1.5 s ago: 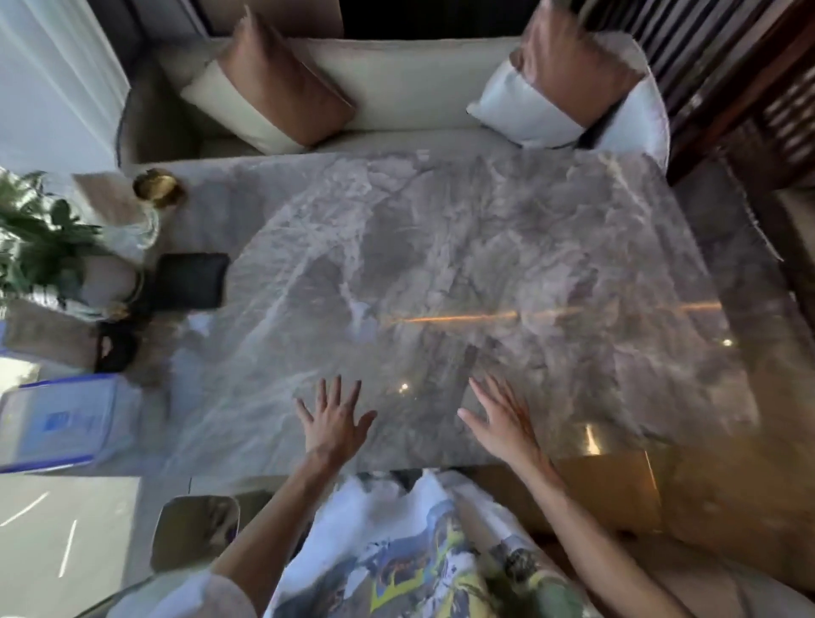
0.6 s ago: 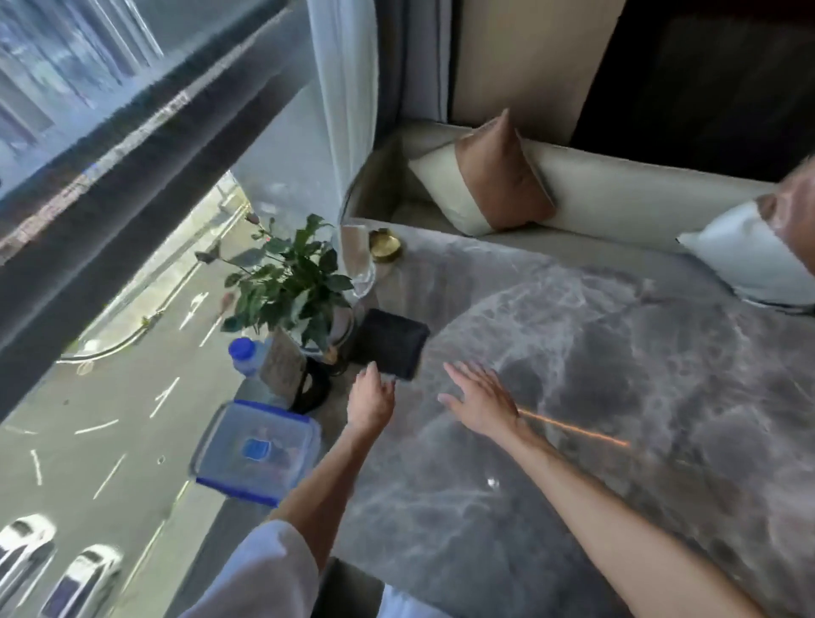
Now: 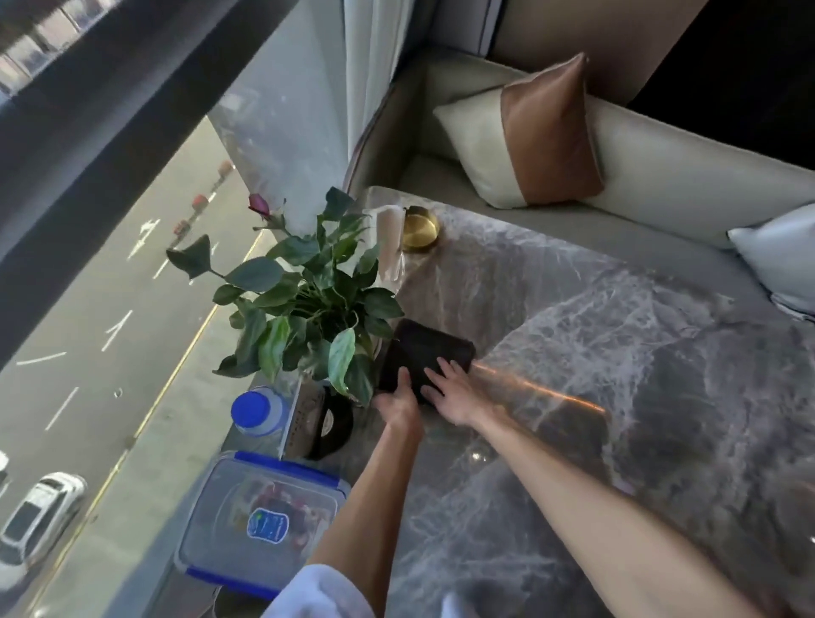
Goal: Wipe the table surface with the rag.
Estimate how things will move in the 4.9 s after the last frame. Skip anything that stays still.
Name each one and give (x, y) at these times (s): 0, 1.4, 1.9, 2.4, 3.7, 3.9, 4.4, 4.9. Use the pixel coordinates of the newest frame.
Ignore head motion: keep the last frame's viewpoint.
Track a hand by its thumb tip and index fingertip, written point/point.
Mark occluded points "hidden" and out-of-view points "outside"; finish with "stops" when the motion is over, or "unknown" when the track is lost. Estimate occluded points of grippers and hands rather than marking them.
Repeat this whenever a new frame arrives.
dark folded rag: (427, 359) hidden outside (684, 501) (667, 532) (588, 568) (621, 607) (644, 601)

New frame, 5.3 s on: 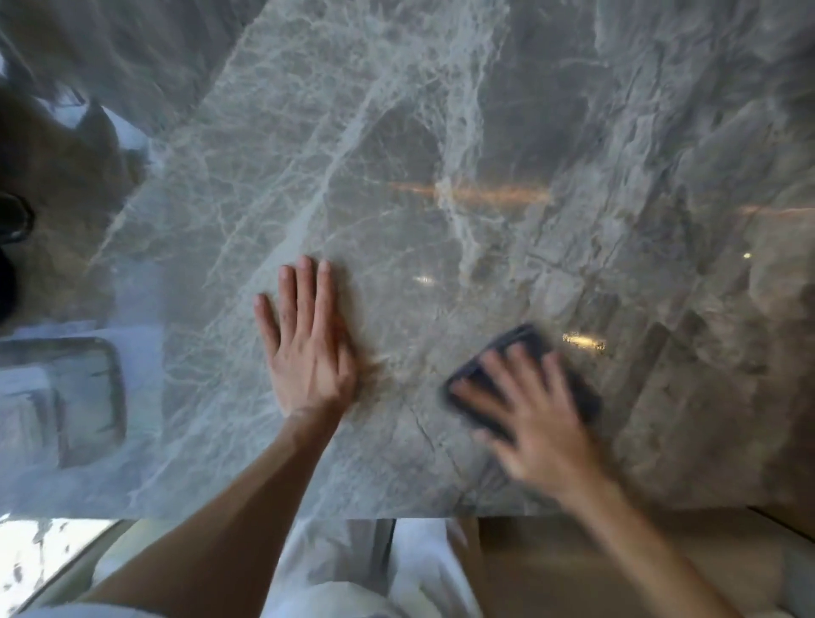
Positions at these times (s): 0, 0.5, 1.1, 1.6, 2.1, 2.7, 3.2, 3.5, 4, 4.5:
dark folded rag: (522, 389) (473, 250) (522, 382) (464, 355) (537, 464) (620, 400) (248, 234) (127, 195) (114, 150) (90, 102)
left hand: (332, 328)/(315, 267) (330, 326)/(314, 267) (327, 323)/(313, 265) (329, 319)/(316, 264) (414, 330)/(381, 278) (511, 408)/(512, 394) (180, 302)/(203, 301) (71, 238)/(90, 221) outside/(34, 121) (35, 148)/outside
right hand: (480, 425)/(473, 366) (437, 283)/(456, 227) (484, 420)/(467, 370) (426, 407)/(404, 355) (526, 457)/(499, 462) (759, 304)/(580, 329) (329, 127)/(208, 180) (131, 156)/(123, 173) (166, 123)/(153, 160) (151, 147)/(186, 143)

